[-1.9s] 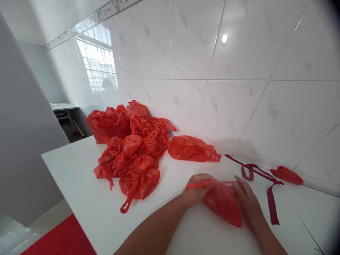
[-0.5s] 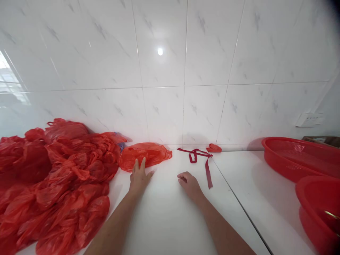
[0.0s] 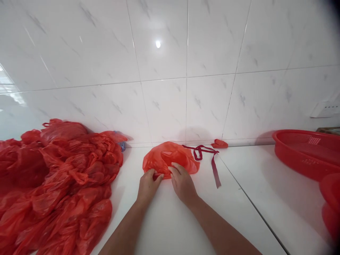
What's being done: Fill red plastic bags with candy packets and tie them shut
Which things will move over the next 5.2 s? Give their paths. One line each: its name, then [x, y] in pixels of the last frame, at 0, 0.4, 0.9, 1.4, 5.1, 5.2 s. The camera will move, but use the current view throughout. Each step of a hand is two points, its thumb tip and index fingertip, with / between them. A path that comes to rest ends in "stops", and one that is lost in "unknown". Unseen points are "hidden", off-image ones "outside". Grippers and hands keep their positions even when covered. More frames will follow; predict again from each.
red plastic bag: [171, 160] [176, 169] [189, 174] [188, 175] [176, 181] [177, 180]
empty red plastic bag: hidden hidden [149, 157] [141, 153] stops
left hand: [161, 175]/[158, 178] [162, 179]/[159, 170] [135, 167]/[132, 166] [176, 182]/[174, 168] [187, 187]/[185, 183] [177, 182]/[174, 170]
right hand: [174, 174]/[168, 167] [178, 179]/[177, 176] [205, 159]/[194, 161] [204, 159]/[192, 164] [187, 184]/[190, 180] [187, 184]/[185, 178]

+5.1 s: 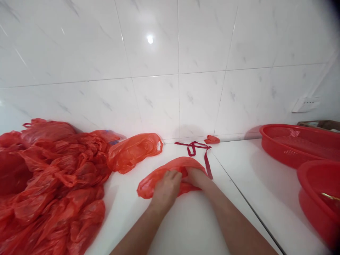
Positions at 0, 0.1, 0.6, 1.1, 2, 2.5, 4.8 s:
red plastic bag: [170, 177] [172, 177] [172, 182] [172, 185] [174, 187] [172, 185] [175, 184]
left hand: [180, 182]/[178, 178] [171, 178]/[168, 166] [163, 191]/[163, 174] [180, 212]/[179, 215] [170, 196]/[169, 172] [169, 192]/[168, 172] [171, 190]/[167, 173]
right hand: [181, 179]/[184, 176] [181, 179]/[179, 174] [183, 175]/[184, 171] [181, 177]/[184, 174] [183, 169]/[183, 169] [200, 160]/[198, 162] unknown

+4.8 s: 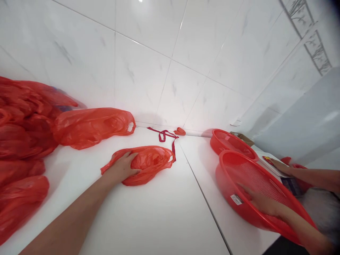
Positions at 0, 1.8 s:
left hand: [139, 168]/[137, 153] [142, 180]/[146, 185]

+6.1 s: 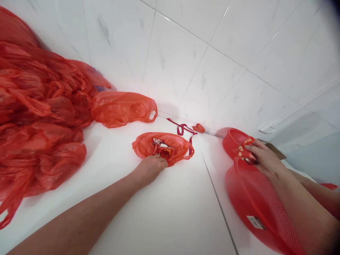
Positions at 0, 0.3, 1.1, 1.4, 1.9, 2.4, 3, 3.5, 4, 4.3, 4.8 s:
red plastic bag: [162, 148] [162, 148] [161, 147] [161, 148] [161, 147] [162, 148] [164, 150] [181, 136] [168, 145] [166, 140] [165, 144]
handful of candy packets: [245, 151] [195, 137] [158, 149] [158, 149] [158, 149] [158, 149] [158, 149] hidden hidden hidden hidden
left hand: [159, 167]/[161, 172] [158, 168]/[162, 173] [159, 167]/[162, 172] [160, 167]/[163, 172] [160, 166]/[162, 172] [161, 168]/[164, 173] [142, 145]/[137, 140] [174, 66]/[165, 77] [148, 149]/[143, 126] [153, 124]/[153, 124] [156, 132]/[159, 130]
right hand: [241, 147]/[244, 146] [193, 139]/[191, 136] [276, 175]/[269, 168] [288, 182]/[284, 179] [309, 186]/[302, 188] [278, 175]/[273, 175] [187, 152]/[188, 158] [243, 109]/[238, 117] [196, 150]/[198, 134] [185, 134]/[181, 131] [180, 135]/[174, 135]

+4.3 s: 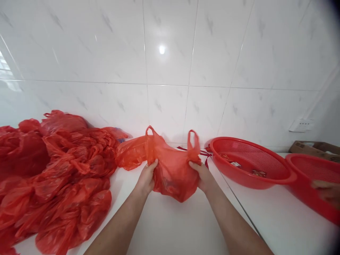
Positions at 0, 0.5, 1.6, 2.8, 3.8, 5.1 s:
red plastic bag: [174, 172] [175, 176] [178, 188] [178, 191] [185, 190] [178, 190]
left hand: [160, 160]/[161, 159] [164, 166]/[168, 163] [175, 176]/[172, 171] [167, 168]/[172, 169] [176, 181]/[184, 177] [165, 186]/[172, 176]
right hand: [189, 163]/[186, 160] [189, 163]/[184, 164] [177, 171]/[173, 169] [176, 180]/[174, 167] [190, 168]/[189, 165] [194, 168]/[194, 169]

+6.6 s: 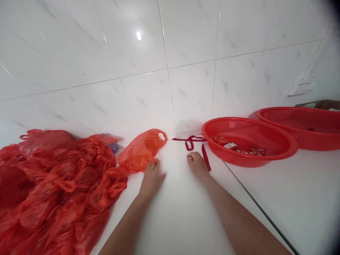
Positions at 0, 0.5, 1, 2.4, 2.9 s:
empty red plastic bag: [142, 150] [162, 153] [159, 154] [153, 164] [160, 174]
red plastic colander basket: [249, 142] [245, 142] [243, 141] [287, 203] [287, 203]
left hand: [163, 173]/[160, 161] [173, 183]/[175, 174] [171, 184]/[174, 175] [150, 179]/[154, 180] [144, 177]/[152, 177]
right hand: [191, 158]/[187, 158] [215, 152]/[215, 141] [237, 172]/[232, 162] unknown

